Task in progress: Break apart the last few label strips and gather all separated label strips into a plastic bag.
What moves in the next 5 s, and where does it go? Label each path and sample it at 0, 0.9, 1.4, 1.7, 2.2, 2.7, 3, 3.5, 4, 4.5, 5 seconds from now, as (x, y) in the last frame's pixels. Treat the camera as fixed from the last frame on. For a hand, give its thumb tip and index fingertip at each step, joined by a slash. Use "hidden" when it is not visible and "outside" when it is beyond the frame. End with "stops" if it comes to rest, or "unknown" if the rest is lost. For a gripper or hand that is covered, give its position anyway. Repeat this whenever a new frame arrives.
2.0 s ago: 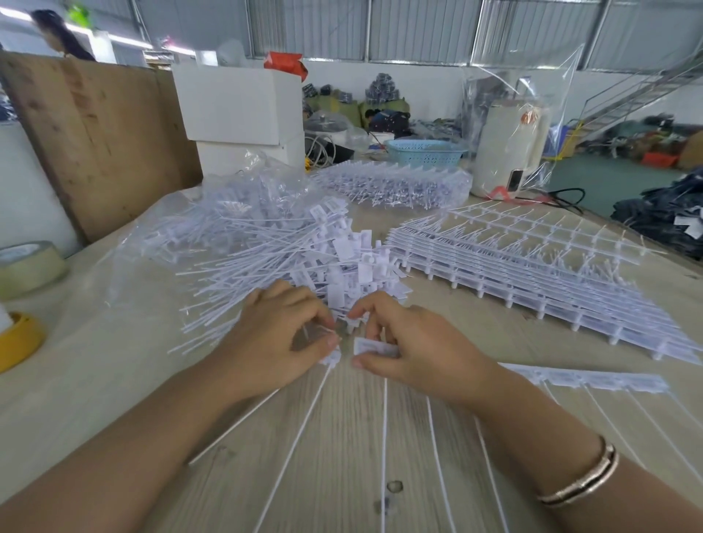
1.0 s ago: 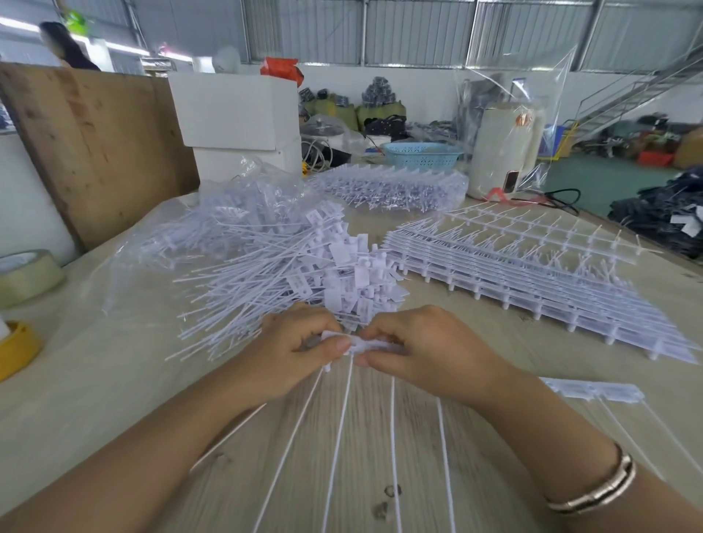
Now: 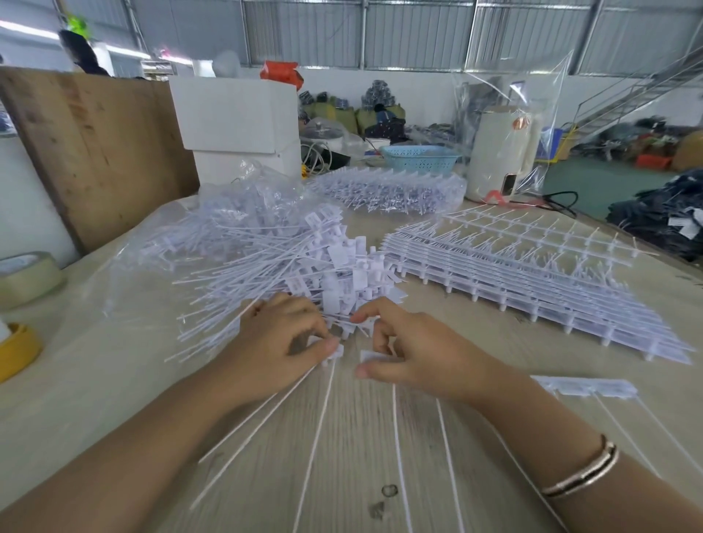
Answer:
white plastic label strip: (467, 379) (453, 351) (445, 356) (435, 341) (451, 346) (428, 348) (429, 350) (416, 356) (442, 349) (430, 346) (411, 352)
left hand: (337, 342)/(330, 341) (336, 328)/(318, 354) (342, 334)/(329, 351) (323, 314)/(324, 336) (345, 324)/(344, 349) (350, 332)/(341, 350) (344, 336)/(339, 345) (340, 337)/(337, 350) (336, 341)/(328, 359) (361, 337)/(360, 358) (350, 334)/(343, 346)
right hand: (350, 370)/(347, 324) (346, 348)/(349, 332) (354, 335)/(360, 357) (381, 313)/(363, 322) (337, 352)/(347, 314) (354, 343)/(355, 328) (354, 336)/(350, 337) (361, 337)/(357, 351) (392, 329)/(391, 331) (340, 356)/(341, 320) (359, 344)/(357, 338)

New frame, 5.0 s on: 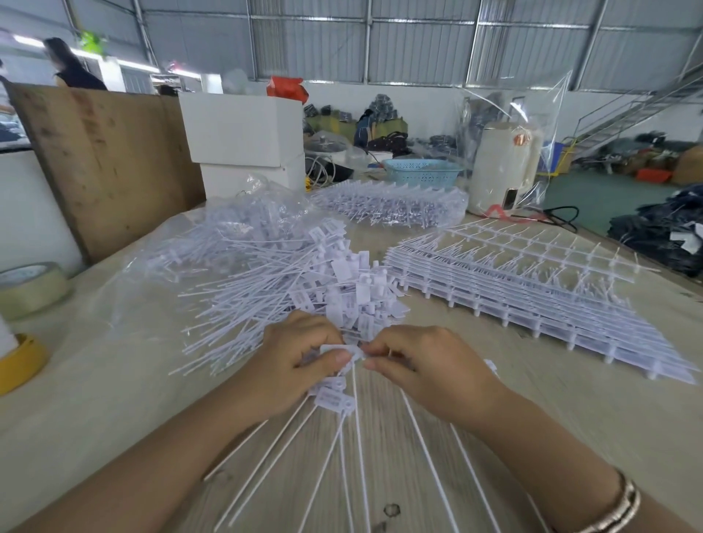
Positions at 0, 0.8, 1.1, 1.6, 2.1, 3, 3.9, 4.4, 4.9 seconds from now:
white plastic label strip: (412, 368) (406, 361) (395, 356) (398, 367) (452, 348) (383, 350) (406, 342) (374, 344) (376, 351)
left hand: (352, 349)/(344, 360) (343, 343)/(344, 347) (346, 341)/(340, 366) (353, 353)/(344, 364) (331, 336)/(331, 349) (346, 337)/(344, 361) (359, 357)/(335, 351) (350, 334)/(346, 365) (359, 348)/(353, 359)
right hand: (360, 359)/(358, 353) (349, 373)/(356, 340) (351, 372)/(353, 339) (354, 363)/(353, 357) (414, 310)/(412, 319) (365, 362)/(369, 342) (382, 351)/(382, 336) (365, 359)/(363, 335) (363, 352)/(359, 345)

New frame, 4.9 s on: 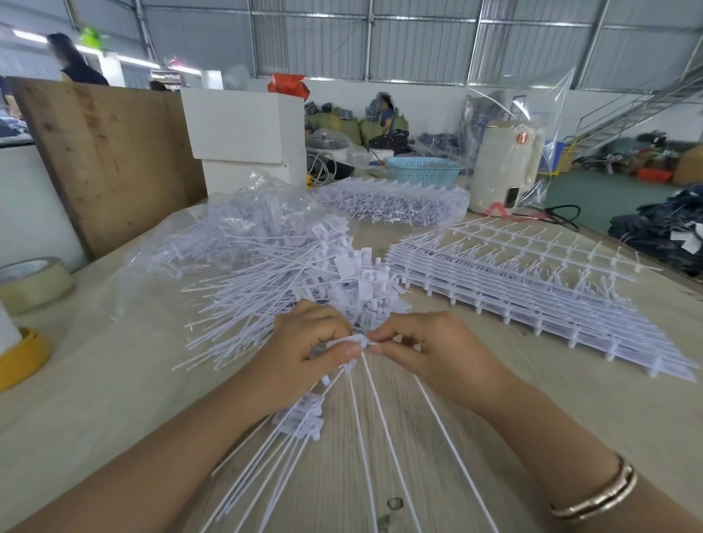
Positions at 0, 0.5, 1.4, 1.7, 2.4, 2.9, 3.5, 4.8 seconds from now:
white plastic label strip: (379, 346) (460, 329) hidden hidden hidden hidden hidden hidden
bunch of separated white label ties: (293, 429) (293, 429) (289, 428) (303, 407) (294, 313) (301, 254) hidden hidden
white plastic label strip: hidden hidden hidden hidden hidden hidden (542, 286) (527, 284)
left hand: (362, 343)/(356, 354) (324, 317)/(324, 340) (319, 468)/(256, 422) (325, 362)/(285, 392) (303, 327)/(292, 343) (280, 261)/(281, 254) (402, 358)/(422, 350) (452, 264)/(463, 274)
right hand: (367, 347)/(362, 340) (437, 302)/(431, 305) (351, 393)/(396, 420) (331, 392)/(362, 407) (426, 366)/(410, 381) (405, 382)/(393, 396) (440, 316)/(425, 328) (457, 271)/(451, 280)

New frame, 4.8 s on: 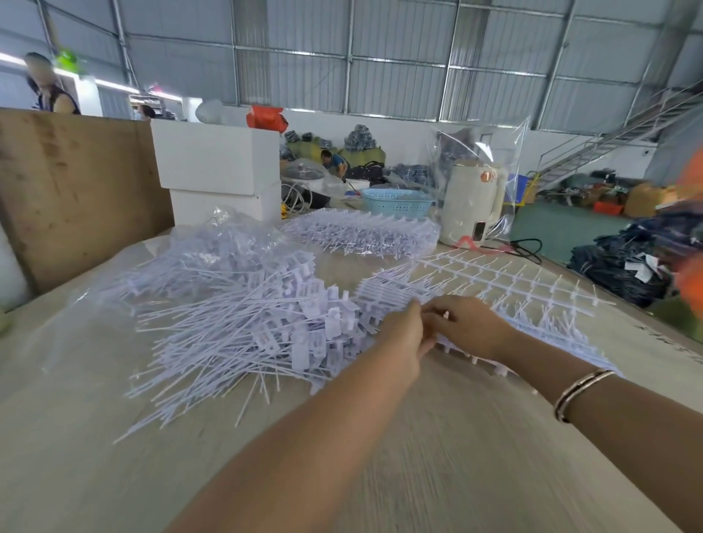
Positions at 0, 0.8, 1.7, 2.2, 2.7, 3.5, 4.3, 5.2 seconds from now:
white plastic label strip: (489, 324) (460, 345) (329, 361) (424, 356) (451, 403) (475, 420) (470, 421) (473, 416)
left hand: (418, 302)/(429, 311) (407, 251)/(411, 260) (345, 361)/(348, 344) (344, 380)/(345, 357) (305, 379)/(305, 383) (302, 360)/(308, 391) (330, 389)/(321, 421) (314, 361)/(330, 388)
right hand: (423, 310)/(418, 317) (435, 300)/(421, 297) (392, 338)/(365, 327) (356, 367)/(329, 340) (332, 395)/(339, 386) (325, 382)/(328, 396) (300, 419)/(297, 369) (334, 376)/(330, 394)

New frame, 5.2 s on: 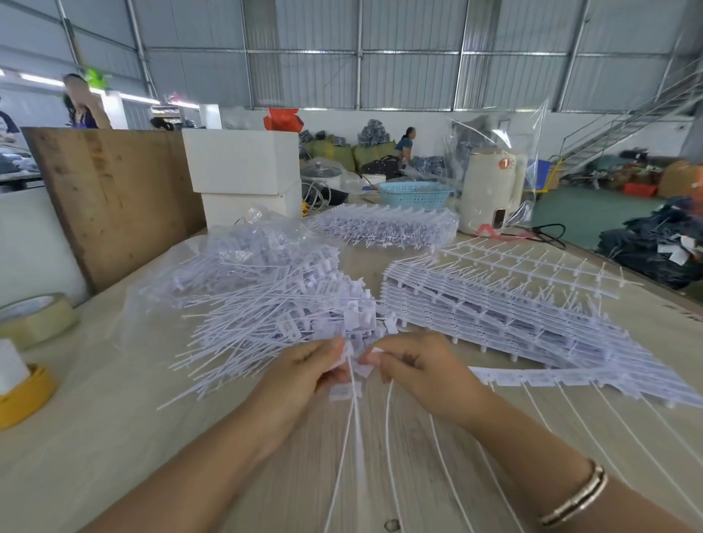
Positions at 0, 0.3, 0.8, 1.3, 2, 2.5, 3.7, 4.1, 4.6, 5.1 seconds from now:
white plastic label strip: (494, 378) (495, 380) (484, 385) (482, 387) (466, 392) (457, 383) (445, 382) (445, 379) (431, 386) (418, 375)
left hand: (347, 339)/(361, 364) (361, 371)/(347, 383) (358, 355)/(347, 389) (345, 339)/(359, 368) (366, 363)/(354, 398) (365, 351)/(375, 376) (367, 346)/(371, 376) (360, 373)/(345, 382) (370, 356)/(353, 389) (348, 336)/(357, 363)
right hand: (365, 353)/(362, 369) (357, 371)/(349, 347) (370, 375)/(375, 382) (360, 355)/(372, 373) (348, 395)/(342, 355) (370, 366)/(393, 388) (370, 365)/(385, 383) (373, 359)/(364, 356) (375, 382)/(370, 378) (366, 352)/(375, 371)

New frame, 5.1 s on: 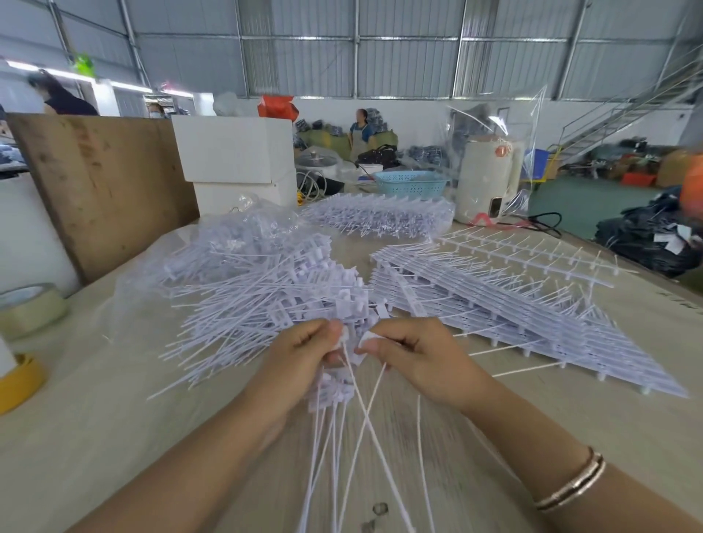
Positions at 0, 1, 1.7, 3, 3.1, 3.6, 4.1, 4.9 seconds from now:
white plastic label strip: (412, 363) (410, 386) (401, 366) (397, 362) (386, 365) (367, 373) (380, 342) hidden
bunch of separated white label ties: (328, 418) (328, 418) (328, 418) (328, 418) (328, 418) (328, 418) (321, 411) (295, 438)
left hand: (342, 324)/(350, 351) (379, 360)/(339, 389) (356, 363)/(344, 367) (359, 368)/(353, 363) (351, 346)/(359, 350) (360, 340)/(354, 374) (347, 335)/(323, 364) (363, 447)/(269, 454)
right hand: (360, 341)/(369, 359) (364, 382)/(376, 398) (363, 365)/(354, 330) (388, 367)/(372, 356) (383, 374)/(362, 348) (354, 371)/(355, 390) (366, 345)/(349, 345) (375, 429)/(326, 444)

